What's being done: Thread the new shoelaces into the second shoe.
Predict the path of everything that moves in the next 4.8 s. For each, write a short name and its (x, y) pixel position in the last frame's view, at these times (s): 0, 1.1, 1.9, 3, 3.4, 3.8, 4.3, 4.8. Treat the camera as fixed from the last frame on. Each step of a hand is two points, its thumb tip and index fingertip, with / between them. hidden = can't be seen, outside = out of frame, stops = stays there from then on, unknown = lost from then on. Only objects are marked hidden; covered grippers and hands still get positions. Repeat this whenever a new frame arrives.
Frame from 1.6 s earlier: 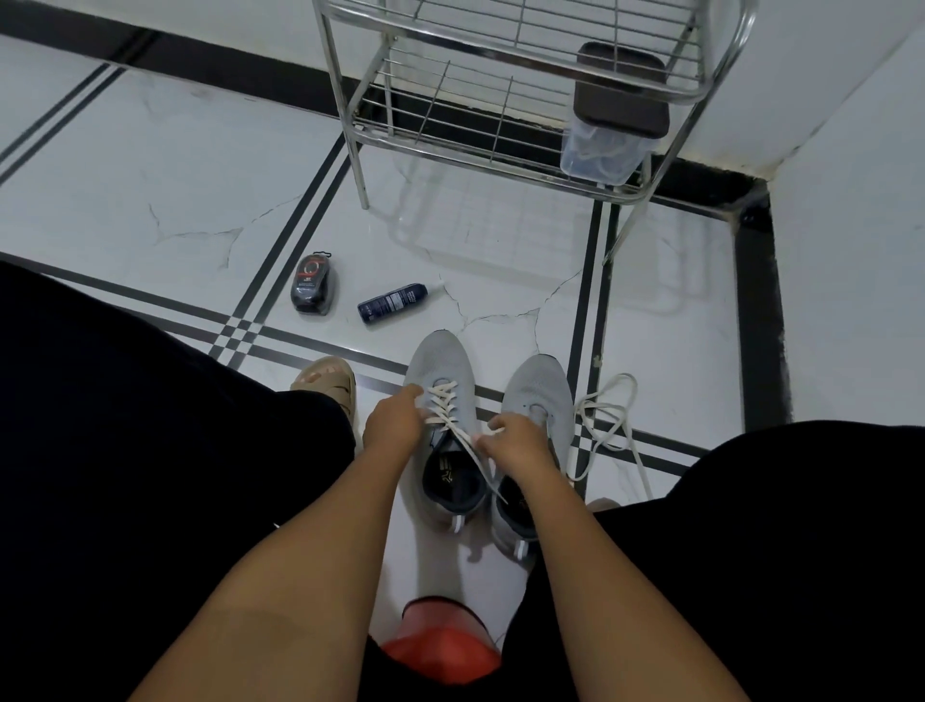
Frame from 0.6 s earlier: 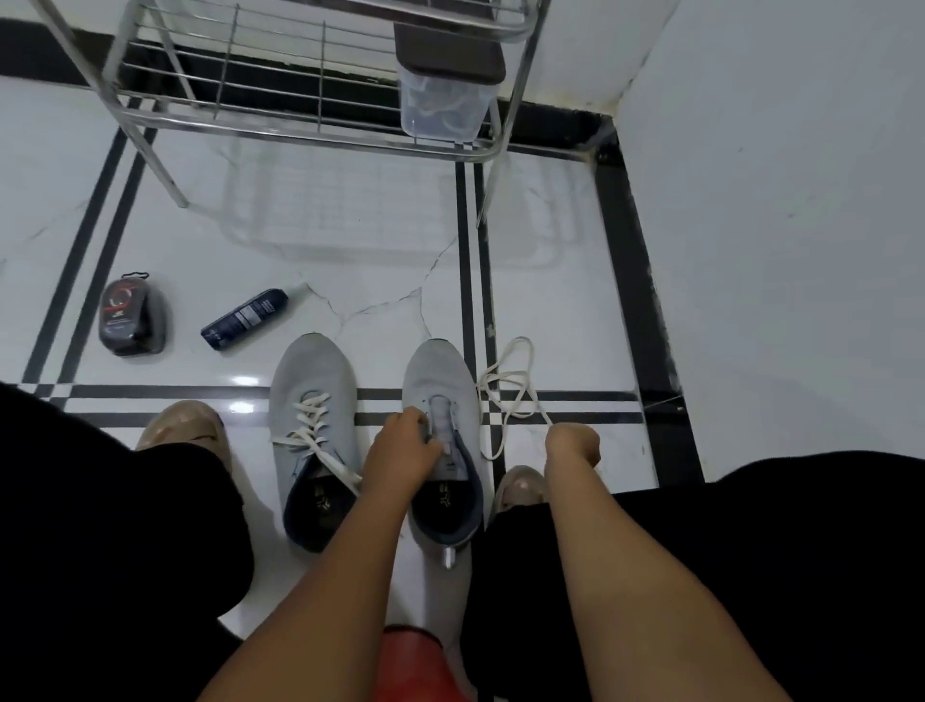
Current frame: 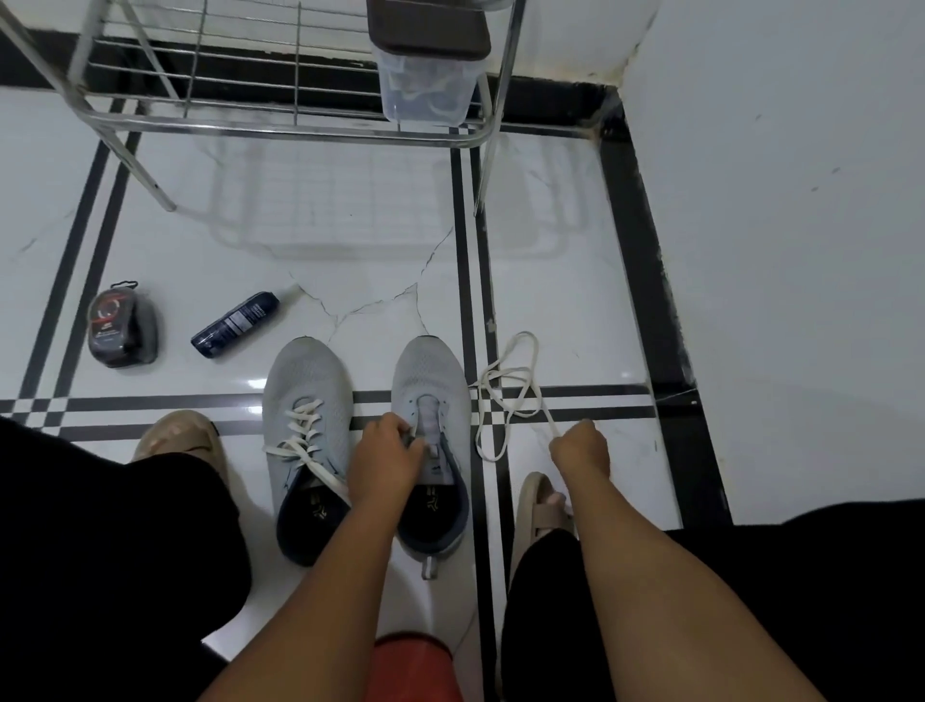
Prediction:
grey sneaker: (432, 449) (424, 508) (418, 507) (415, 507) (417, 511) stops
white shoelace: (510, 388) (482, 418) (498, 430) (493, 434) (498, 438) (418, 460) (447, 460) (402, 448)
left hand: (417, 435)/(406, 427) (400, 476)/(391, 469) (406, 451)/(391, 459) (394, 461)/(399, 458) (385, 448)/(392, 443) (245, 395)/(250, 387) (384, 462)/(384, 462) (250, 409)/(257, 396)
right hand: (559, 447)/(573, 439) (500, 385)/(487, 403) (420, 449)/(415, 457) (409, 457)/(401, 459) (423, 459)/(438, 450) (455, 501)/(456, 499) (438, 498)/(447, 478) (437, 499)/(450, 497)

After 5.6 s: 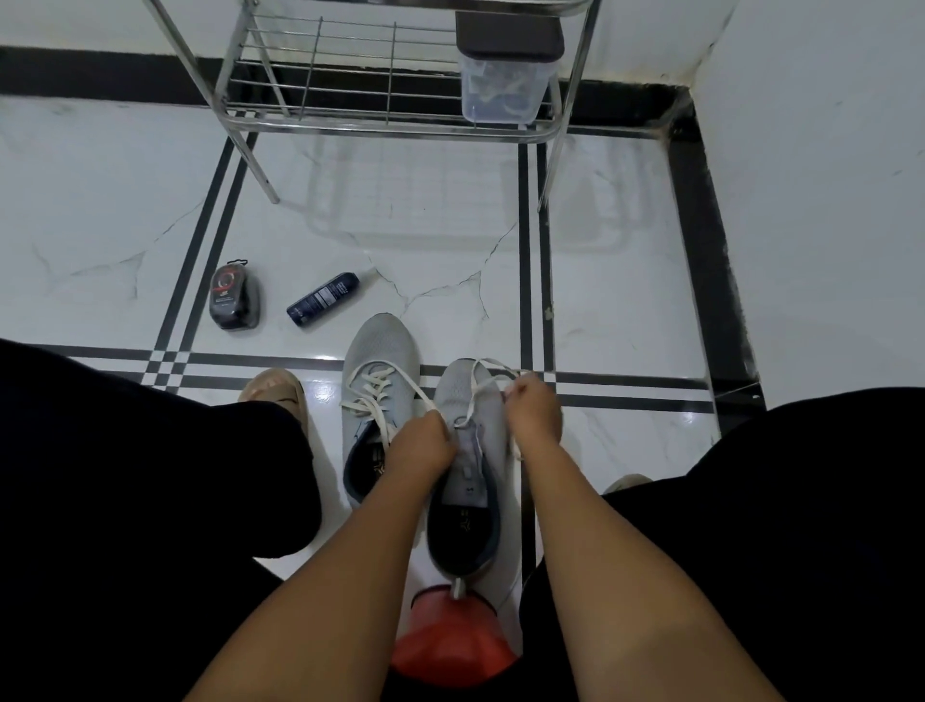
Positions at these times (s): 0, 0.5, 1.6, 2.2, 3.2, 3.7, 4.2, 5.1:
grey sneaker: (465, 469) (465, 474) (475, 468) (475, 469) (481, 480) (478, 487) stops
white shoelace: (470, 391) (477, 391) (480, 409) (476, 410) (491, 386) (522, 310) (483, 344) (459, 399)
left hand: (448, 435)/(439, 434) (432, 435)/(435, 420) (472, 437)/(440, 435) (473, 457)/(439, 448) (457, 399)/(445, 405) (489, 317)/(498, 338) (373, 378)/(382, 393) (473, 367)/(476, 370)
right hand: (520, 391)/(508, 394) (459, 448)/(477, 456) (502, 424)/(491, 422) (481, 403)/(488, 402) (512, 334)/(505, 341) (596, 262)/(586, 270) (632, 287)/(630, 294) (500, 351)/(498, 359)

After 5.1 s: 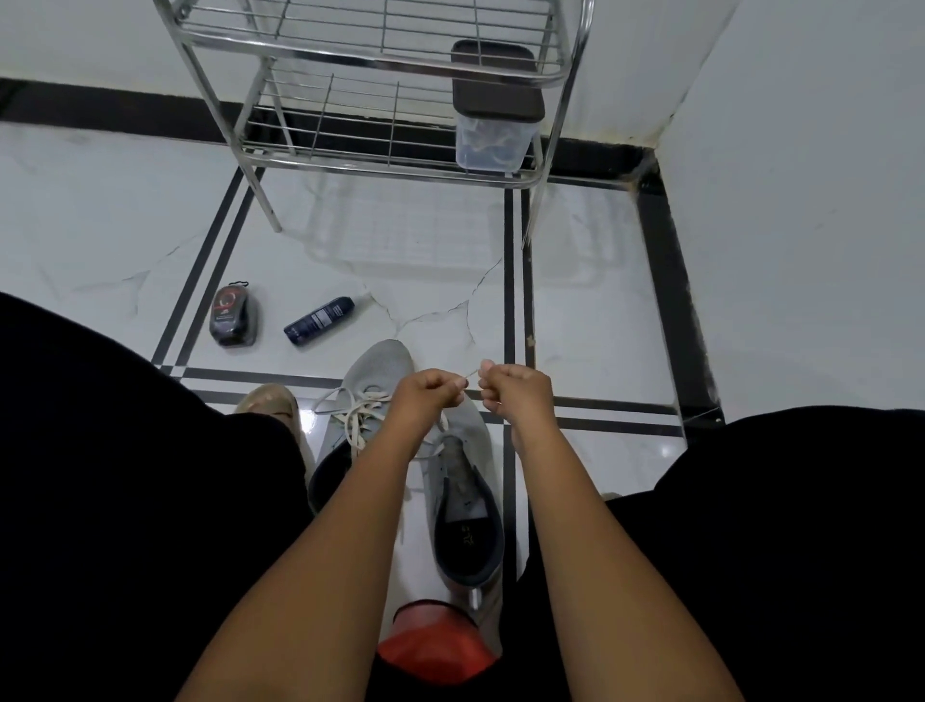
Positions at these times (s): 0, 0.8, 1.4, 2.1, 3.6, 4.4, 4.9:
grey sneaker: (462, 495) (459, 479) (458, 477) (459, 477) (458, 466) (465, 483) (460, 477)
white shoelace: (447, 412) (439, 424) (440, 425) (432, 423) (445, 437) (483, 439) (469, 445)
left hand: (461, 382)/(463, 386) (443, 436)/(445, 439) (449, 442)/(450, 446) (439, 449)/(447, 449) (448, 450)/(434, 433) (435, 465)/(418, 474) (429, 464)/(420, 472)
right hand: (486, 368)/(484, 376) (482, 464)/(470, 455) (480, 465)/(471, 453) (471, 466)/(464, 455) (470, 439)/(465, 440) (668, 343)/(673, 331) (535, 425)/(529, 431)

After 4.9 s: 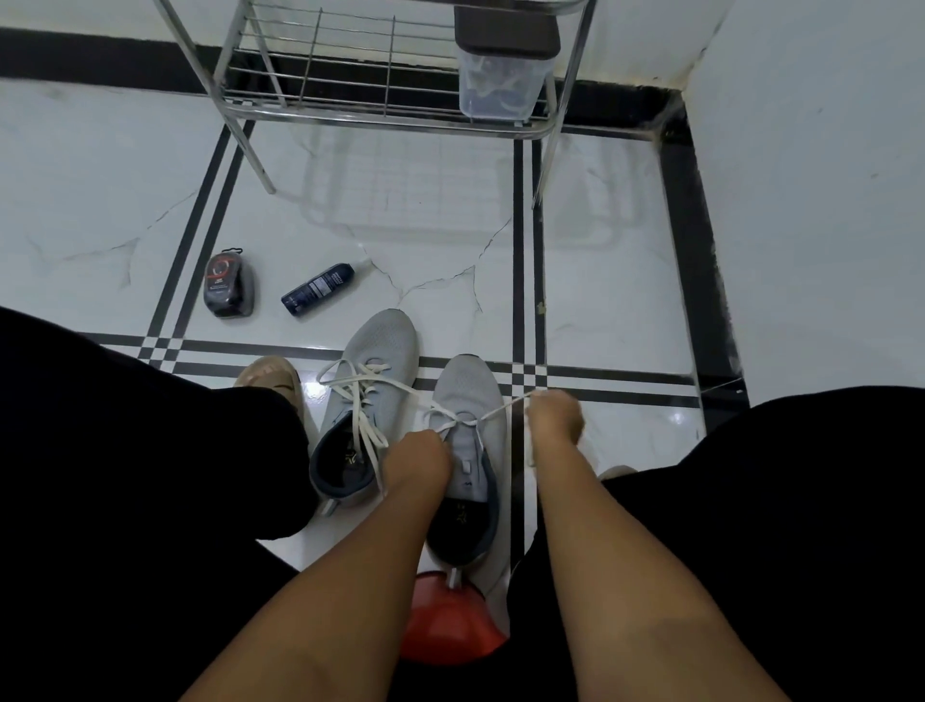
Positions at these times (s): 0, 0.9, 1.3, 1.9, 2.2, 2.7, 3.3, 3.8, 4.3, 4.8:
grey sneaker: (464, 462) (467, 453) (463, 445) (461, 443) (463, 479) stops
white shoelace: (476, 418) (474, 417) (465, 416) (464, 416) (468, 417) (489, 363) (499, 229) (516, 188) (506, 181) (511, 181)
left hand: (435, 438)/(426, 446) (443, 417)/(428, 439) (425, 399)/(420, 413) (414, 403)/(413, 413) (408, 364)/(426, 372) (442, 181)/(470, 197) outside outside outside outside
right hand: (545, 398)/(538, 404) (514, 419)/(513, 412) (482, 413)/(503, 410) (479, 428)/(487, 432) (506, 389)/(499, 398) (576, 169)/(567, 162) outside outside outside outside

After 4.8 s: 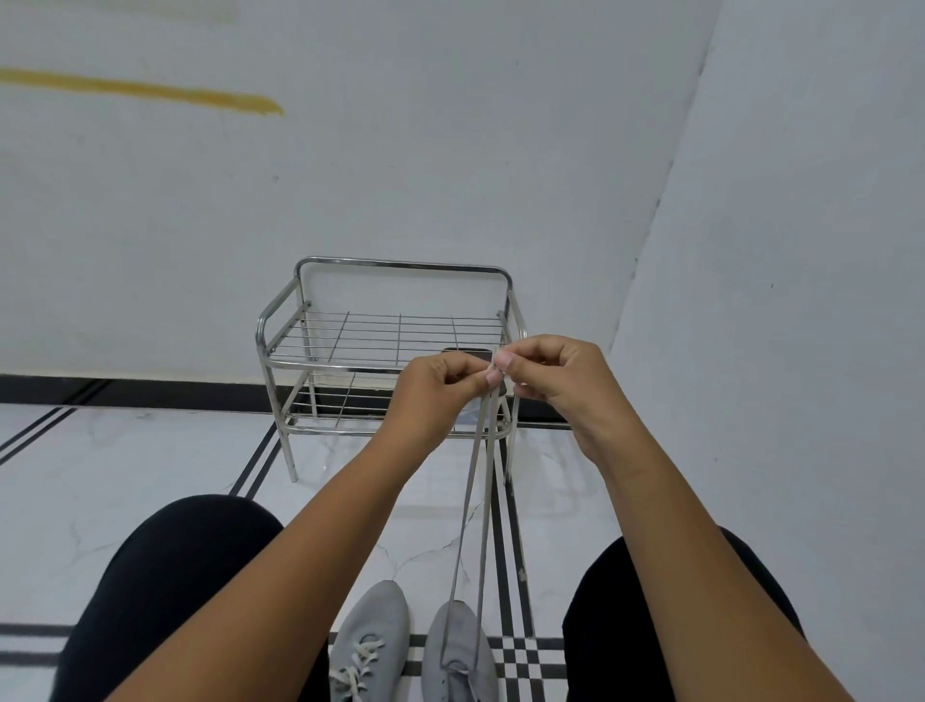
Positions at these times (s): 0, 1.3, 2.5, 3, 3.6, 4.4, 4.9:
grey sneaker: (458, 657) (458, 657) (454, 695) outside outside outside outside
white shoelace: (478, 488) (462, 666) (443, 670) (450, 669) (445, 671) (439, 689) (435, 690)
left hand: (499, 373)/(504, 375) (398, 560)/(397, 573) (433, 691)/(432, 688) (435, 686)/(437, 689) (393, 580)/(394, 599) (414, 667)/(410, 657) (439, 657)/(430, 676)
right hand: (499, 356)/(496, 356) (522, 571)/(516, 582) (456, 687)/(449, 691) (458, 676)/(456, 668) outside outside outside

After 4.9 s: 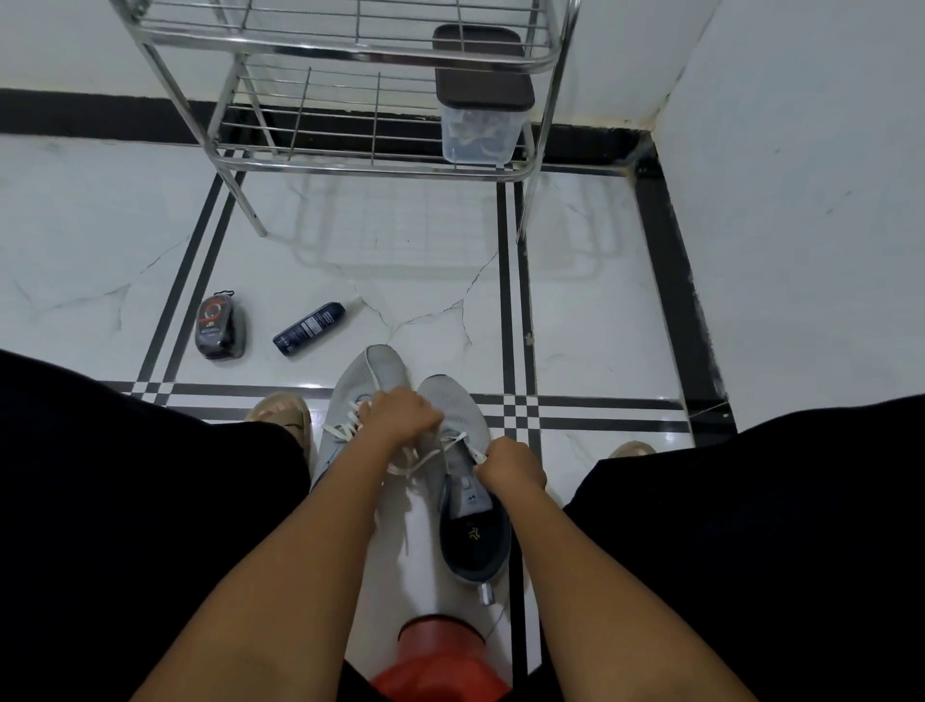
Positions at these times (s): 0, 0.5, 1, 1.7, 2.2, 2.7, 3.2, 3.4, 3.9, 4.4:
grey sneaker: (467, 479) (464, 470) (464, 470) (464, 470) (464, 470) (464, 470) (471, 463) stops
white shoelace: (434, 446) (450, 378) (473, 382) (467, 356) (449, 418) (455, 425) (425, 409) (425, 408) (426, 408) (466, 425)
left hand: (437, 420)/(428, 434) (484, 290)/(460, 324) (436, 355)/(442, 362) (401, 374)/(411, 399) (453, 341)/(468, 341) (467, 395)/(462, 405) (466, 427)/(464, 443) (466, 429)/(464, 442) (469, 428)/(469, 440) (470, 436)/(446, 416)
right hand: (487, 465)/(491, 459) (449, 385)/(451, 373) (502, 284)/(496, 305) (616, 279)/(604, 286) (478, 340)/(479, 347) (506, 400)/(505, 410) (496, 461)/(493, 463) (493, 460)/(488, 460) (490, 455)/(488, 459) (504, 427)/(503, 432)

